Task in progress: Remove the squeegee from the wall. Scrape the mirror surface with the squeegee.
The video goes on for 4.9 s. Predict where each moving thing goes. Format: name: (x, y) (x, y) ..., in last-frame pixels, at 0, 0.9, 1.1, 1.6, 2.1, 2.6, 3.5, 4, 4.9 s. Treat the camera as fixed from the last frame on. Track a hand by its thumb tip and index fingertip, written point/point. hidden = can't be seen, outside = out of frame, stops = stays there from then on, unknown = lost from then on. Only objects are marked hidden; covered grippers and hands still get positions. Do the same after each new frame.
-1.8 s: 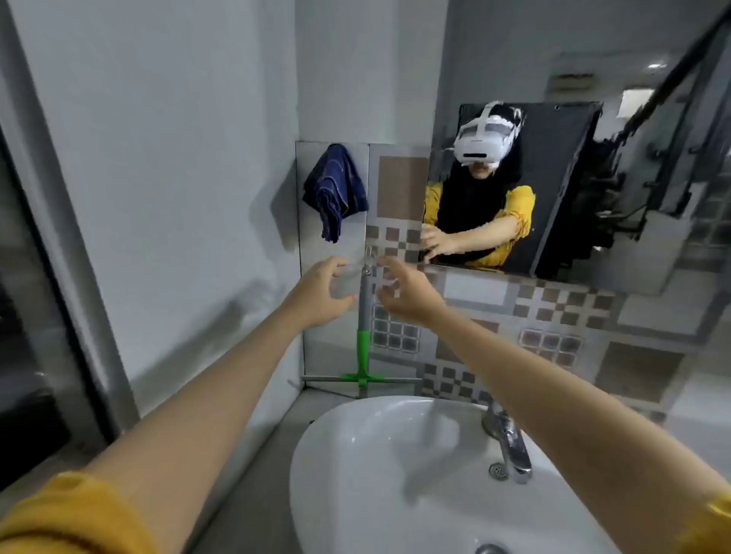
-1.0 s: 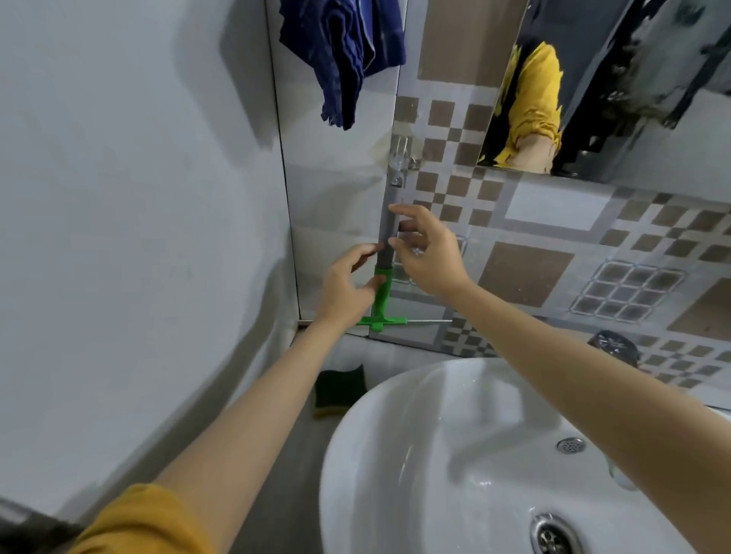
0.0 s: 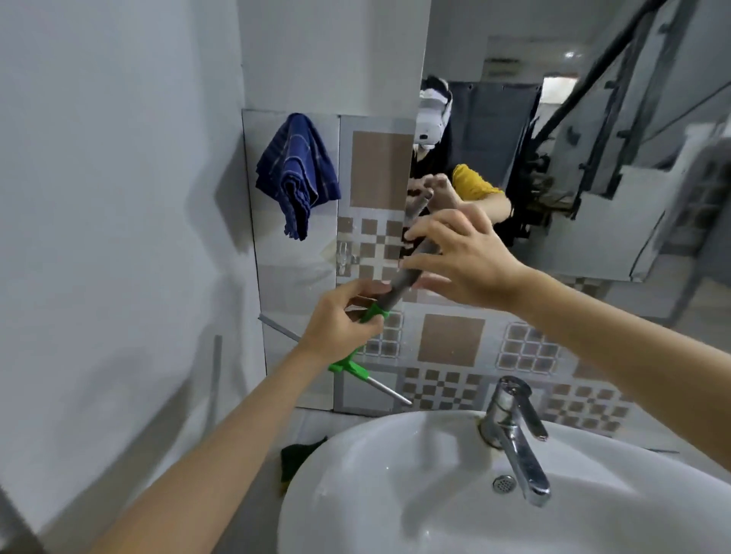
green and gray squeegee: (367, 319) (625, 244) (656, 197) outside outside outside outside outside outside
left hand: (382, 319)/(387, 291) (635, 260)/(646, 232) (659, 212)/(670, 183) (600, 35)/outside (466, 77)/outside (440, 111)/(429, 3) (435, 119)/(425, 4) (447, 102)/outside (436, 107)/(425, 4)
right hand: (416, 281)/(409, 264) (711, 265)/(697, 237) outside/(713, 184) outside outside outside outside outside outside

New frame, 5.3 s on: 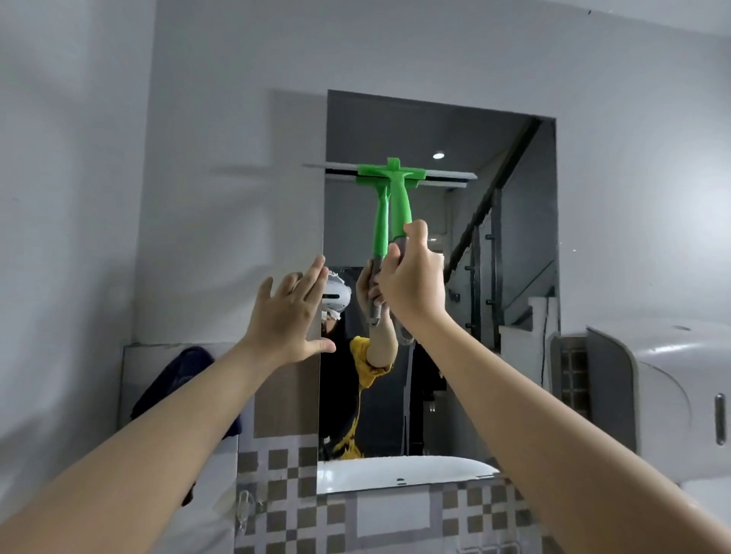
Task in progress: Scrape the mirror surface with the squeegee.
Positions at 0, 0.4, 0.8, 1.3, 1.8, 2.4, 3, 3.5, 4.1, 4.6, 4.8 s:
green and gray squeegee: (400, 204) (432, 216) (505, 238) (543, 268) (488, 280) (407, 296) (473, 325) (547, 360) (503, 373) (432, 387) (421, 392)
left hand: (334, 353)/(318, 272) (333, 367)/(316, 278) (341, 362)/(322, 274) (331, 373)/(314, 283) (330, 368)/(316, 286) (319, 413)/(315, 322) (315, 410)/(313, 327) (313, 411)/(315, 328) (313, 413)/(314, 331) (320, 436)/(316, 363) (318, 456)/(315, 375)
right hand: (399, 242)/(404, 231) (458, 254)/(457, 236) (533, 277)/(530, 257) (554, 310)/(556, 294) (477, 305)/(482, 300) (400, 341)/(410, 325) (498, 376)/(499, 355) (557, 403)/(562, 391) (489, 409)/(498, 403) (417, 425)/(428, 415) (410, 439)/(419, 423)

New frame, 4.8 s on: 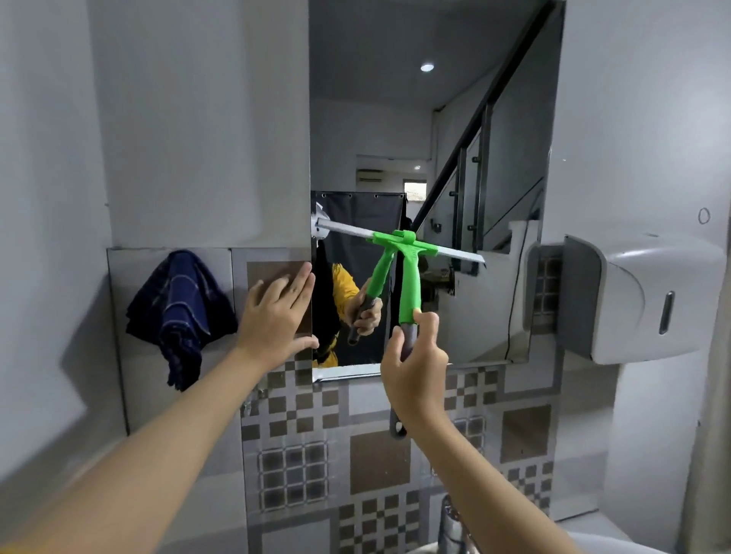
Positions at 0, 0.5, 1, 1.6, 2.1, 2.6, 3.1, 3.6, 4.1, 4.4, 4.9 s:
green and gray squeegee: (410, 289) (412, 296) (465, 314) (511, 347) (510, 356) (492, 361) (424, 370) (403, 387) (407, 407) (416, 408) (426, 413)
left hand: (312, 352)/(307, 280) (312, 355)/(303, 292) (315, 350)/(304, 292) (315, 349)/(303, 293) (308, 355)/(304, 294) (309, 354)/(304, 293) (310, 364)/(305, 294) (312, 377)/(304, 304) (302, 376)/(303, 306) (307, 384)/(303, 305) (317, 378)/(303, 306)
right hand: (400, 329)/(408, 316) (414, 338)/(420, 321) (484, 355)/(486, 337) (519, 394)/(524, 381) (511, 396)/(517, 386) (479, 387)/(488, 385) (405, 403)/(415, 397) (395, 434)/(400, 419) (406, 460)/(413, 439) (424, 458)/(428, 433) (433, 467)/(436, 446)

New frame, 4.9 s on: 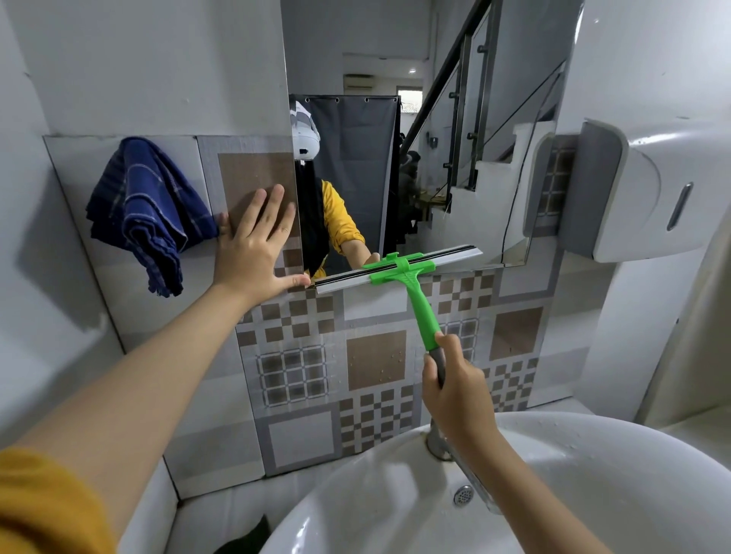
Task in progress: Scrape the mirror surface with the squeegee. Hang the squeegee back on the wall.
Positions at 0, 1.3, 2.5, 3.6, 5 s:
green and gray squeegee: (423, 313) (515, 262) (371, 315) (411, 329) (296, 374)
left hand: (309, 284)/(289, 208) (309, 287)/(290, 209) (286, 299)/(270, 214) (408, 338)/(416, 292) (305, 381)/(297, 347)
right hand: (429, 361)/(432, 342) (507, 287)/(517, 284) (352, 352)/(361, 346) (470, 366)/(463, 338) (297, 307)/(307, 244)

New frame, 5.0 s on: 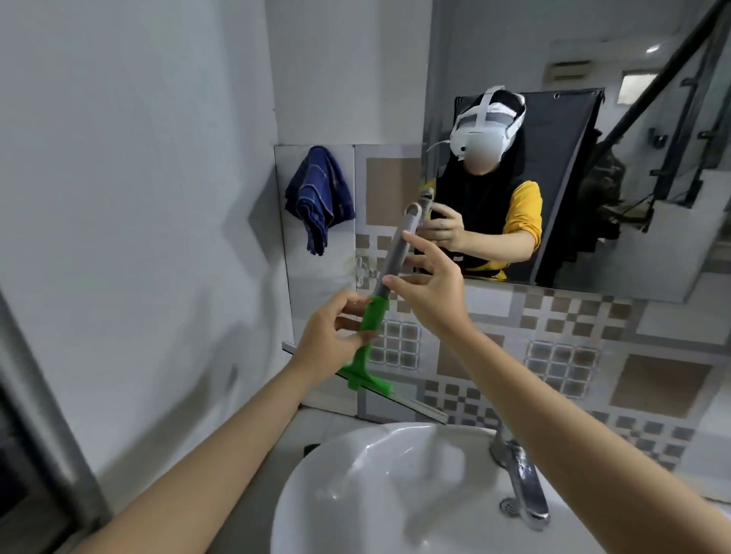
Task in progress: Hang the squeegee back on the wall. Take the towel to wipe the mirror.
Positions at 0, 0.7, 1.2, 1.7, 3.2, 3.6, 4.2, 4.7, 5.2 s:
green and gray squeegee: (370, 324) (352, 362) (349, 372) (354, 361) stops
blue plaid towel: (319, 196) (319, 196) (319, 196) (319, 196) (316, 178) (352, 176) (415, 189) (545, 174) (567, 133)
left hand: (378, 334)/(376, 305) (356, 364)/(351, 349) (354, 372)/(347, 356) (317, 290)/(313, 284) (300, 128)/(298, 122) (348, 90)/(352, 116) (398, 112)/(432, 92) (540, 95)/(563, 61) (537, 78)/(545, 53)
right hand: (384, 278)/(403, 233) (358, 327)/(368, 287) (353, 336)/(362, 297) (358, 280)/(361, 260) (316, 130)/(319, 119) (361, 112)/(374, 107) (431, 120)/(457, 115) (610, 130)/(591, 91) (633, 73)/outside

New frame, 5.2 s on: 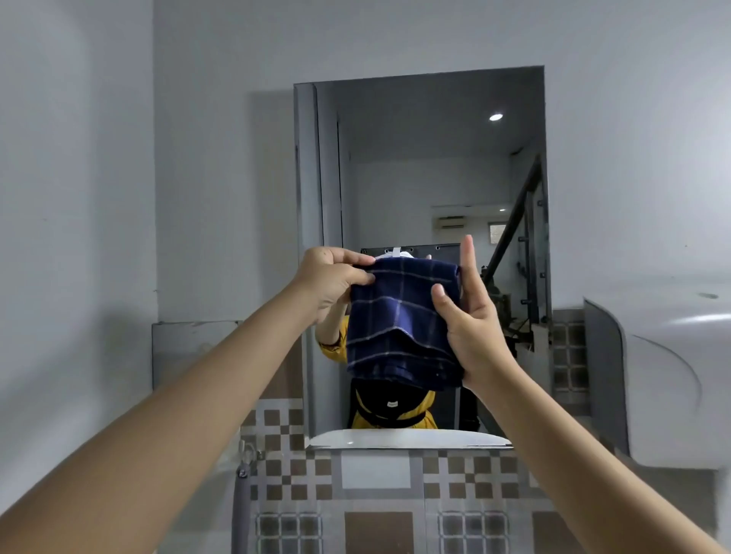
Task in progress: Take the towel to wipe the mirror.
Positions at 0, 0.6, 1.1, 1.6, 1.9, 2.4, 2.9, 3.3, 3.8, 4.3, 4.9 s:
blue plaid towel: (403, 322) (397, 243) (413, 130) (391, 126) (331, 128) (396, 115) (508, 141) (324, 164) (338, 190) (507, 178) (389, 220)
left hand: (372, 281)/(374, 264) (353, 222)/(349, 209) (337, 267)/(312, 188) (324, 282)/(302, 195) (324, 280)/(299, 194) (323, 280)/(299, 200) (329, 276)/(297, 201) (325, 314)/(301, 253) (323, 314)/(298, 255) (324, 312)/(301, 250) (320, 357)/(304, 297)
right hand: (432, 285)/(462, 234) (402, 236)/(437, 194) (404, 142)/(400, 95) (358, 117)/(366, 89) (298, 125)/(296, 101) (369, 119)/(366, 90) (481, 112)/(512, 95) (291, 181)/(288, 149) (315, 212)/(302, 186) (478, 181)/(489, 150) (353, 232)/(361, 199)

